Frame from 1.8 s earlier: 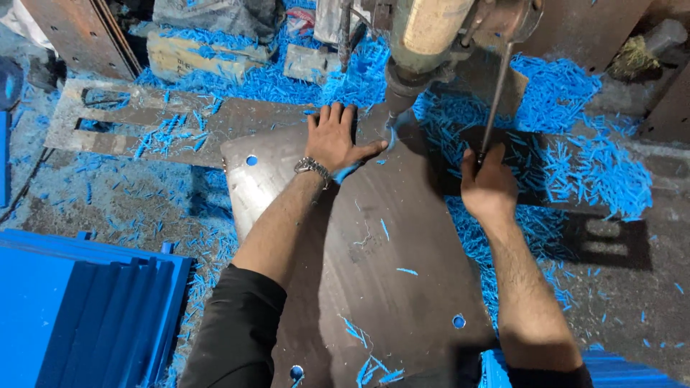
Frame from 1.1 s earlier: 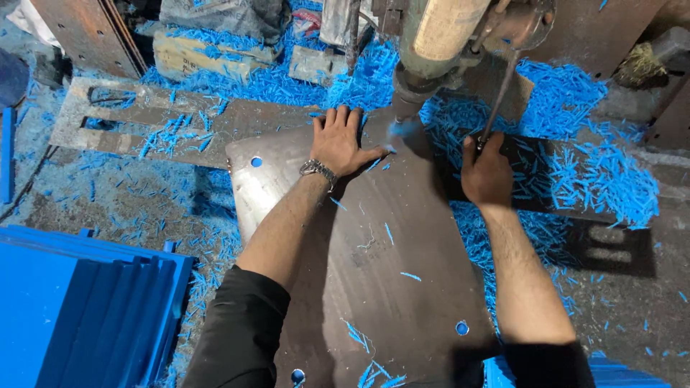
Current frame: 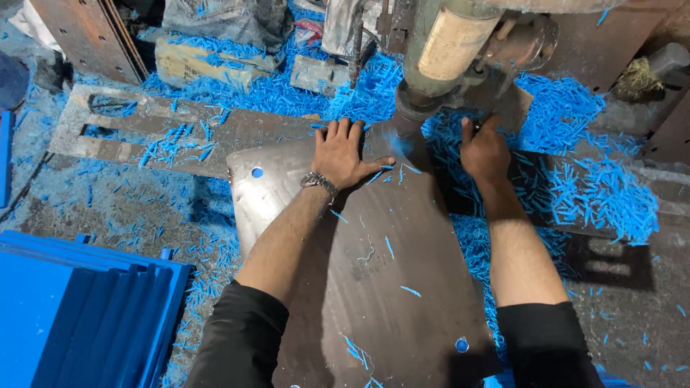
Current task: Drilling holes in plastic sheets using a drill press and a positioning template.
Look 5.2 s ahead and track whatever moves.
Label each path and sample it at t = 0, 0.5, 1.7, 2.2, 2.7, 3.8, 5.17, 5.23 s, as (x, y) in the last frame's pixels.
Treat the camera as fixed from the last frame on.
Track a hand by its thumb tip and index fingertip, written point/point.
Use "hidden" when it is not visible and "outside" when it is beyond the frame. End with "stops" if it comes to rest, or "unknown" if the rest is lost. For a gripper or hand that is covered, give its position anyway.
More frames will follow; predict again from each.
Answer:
brown template plate with blue plastic sheet: (361, 274) (361, 270) (358, 271) (360, 272) (359, 272) (359, 281) (358, 305) (363, 319)
drill press feed lever: (497, 95) (488, 89) (485, 75) (485, 73) (489, 69) (527, 142) (542, 187) (542, 187)
left hand: (393, 165)/(360, 125) (392, 162)/(360, 122) (391, 164)/(358, 126) (391, 167)/(358, 129) (391, 167)/(357, 130) (393, 170)/(360, 129) outside outside
right hand: (466, 124)/(492, 121) (469, 107)/(499, 101) (476, 89)/(501, 75) (473, 70)/(475, 69) (465, 65)/(475, 58) (509, 222)/(513, 223) (450, 263)/(457, 244) (438, 248)/(447, 225)

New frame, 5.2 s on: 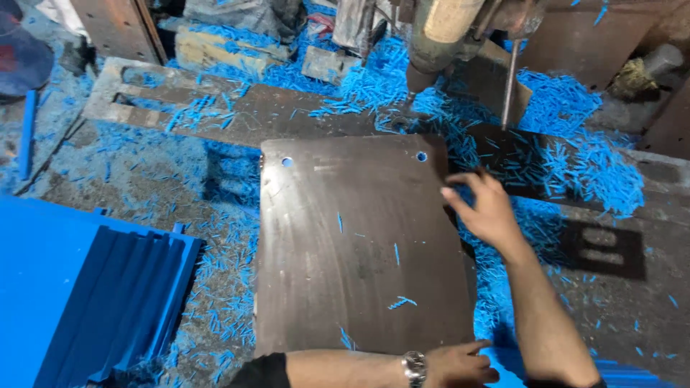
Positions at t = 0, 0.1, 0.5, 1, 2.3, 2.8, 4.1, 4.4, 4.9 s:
brown template plate with blue plastic sheet: (361, 257) (367, 257) (332, 246) (311, 243) (339, 234) (344, 213) (350, 212) stops
drill press feed lever: (510, 84) (510, 84) (510, 84) (510, 84) (510, 84) (510, 84) hidden (567, 59) (550, 76)
left hand: (477, 377)/(494, 376) (474, 384)/(485, 381) outside outside (212, 257)/(208, 245) (221, 235)/(216, 224) (409, 136)/(371, 96) stops
right hand: (446, 196)/(452, 181) (434, 185)/(443, 166) (409, 161)/(427, 142) (438, 219)/(457, 211) (466, 300)/(487, 261) (470, 272)/(496, 239) unknown

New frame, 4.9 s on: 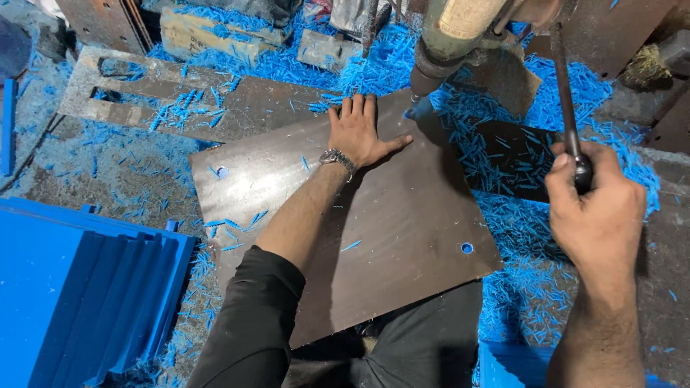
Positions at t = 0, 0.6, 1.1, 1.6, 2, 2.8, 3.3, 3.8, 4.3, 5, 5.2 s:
drill press feed lever: (566, 95) (558, 95) (551, 94) (549, 97) (546, 95) (539, 95) (530, 92) (525, 95) (520, 96) (517, 87) (514, 87)
right hand: (562, 163)/(568, 149) (553, 164)/(562, 150) (543, 165)/(553, 152) (538, 167)/(548, 152) (533, 166)/(543, 153) (522, 163)/(525, 155) (511, 159)/(516, 152) (498, 155)/(511, 151) (493, 153)/(506, 153) (485, 138)/(498, 140) (483, 135)/(496, 134)

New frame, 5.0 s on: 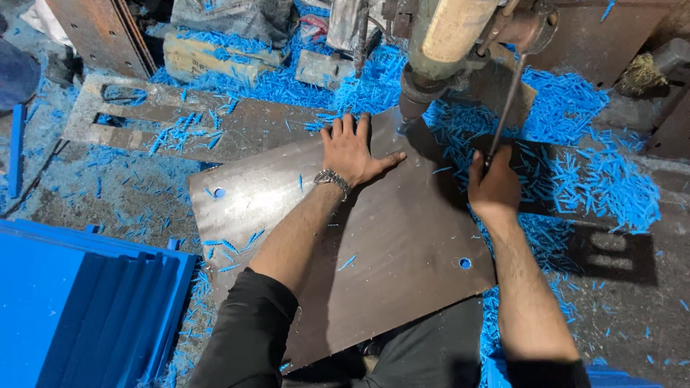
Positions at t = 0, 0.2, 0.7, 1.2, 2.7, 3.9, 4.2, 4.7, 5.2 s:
drill press feed lever: (507, 108) (503, 107) (501, 102) (498, 97) (488, 85) (488, 70) (489, 71) (490, 72) (493, 75)
right hand: (477, 157)/(490, 158) (475, 154)/(488, 153) (473, 140)/(486, 138) (469, 132)/(486, 128) (467, 100)/(493, 91) (468, 91)/(502, 70) (473, 87)/(486, 75) (484, 68)/(479, 68) (472, 62)/(480, 69)

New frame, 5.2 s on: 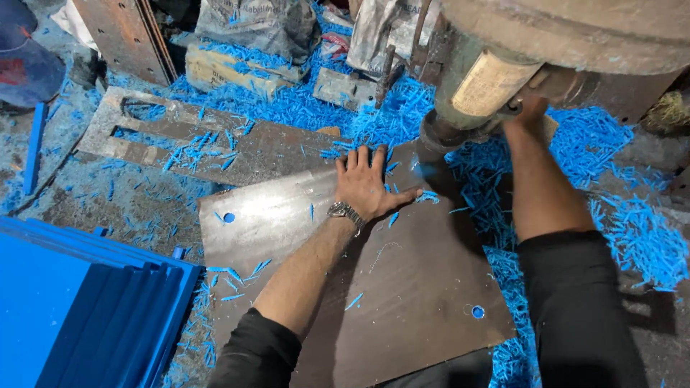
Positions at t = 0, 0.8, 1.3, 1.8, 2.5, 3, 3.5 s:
brown template plate with blue plastic sheet: (353, 273) (350, 276) (346, 282) (339, 343) (335, 366) (331, 373) (322, 339)
drill press feed lever: (524, 95) (539, 126) (556, 164) (542, 187) stops
left hand: (420, 195)/(383, 146) (420, 193)/(380, 145) (419, 206)/(380, 153) (447, 284)/(416, 219) outside outside (241, 354)/(231, 301)
right hand: (503, 82)/(510, 89) (493, 169)/(513, 177) outside (572, 280)/(545, 276) (464, 288)/(480, 264) (465, 292)/(488, 271) (461, 350)/(496, 344)

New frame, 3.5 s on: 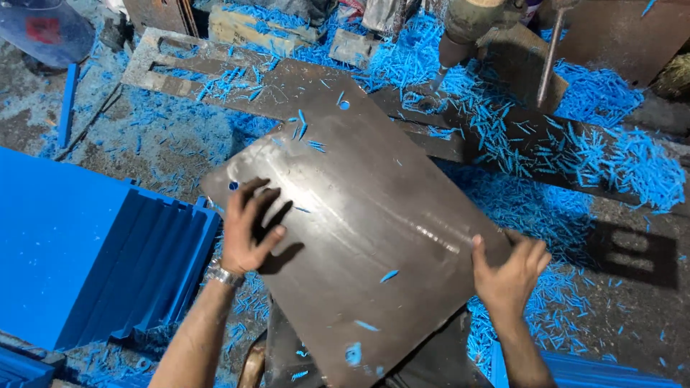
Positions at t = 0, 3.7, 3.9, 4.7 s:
brown template plate with blue plastic sheet: (354, 226) (357, 244) (373, 225) (376, 211)
left hand: (288, 231)/(277, 191) (273, 213)/(262, 197) (279, 190)/(270, 178) (283, 182)/(273, 170)
right hand: (473, 241)/(505, 235) (487, 358)/(483, 348) (488, 320)/(480, 313) (497, 295)/(488, 292)

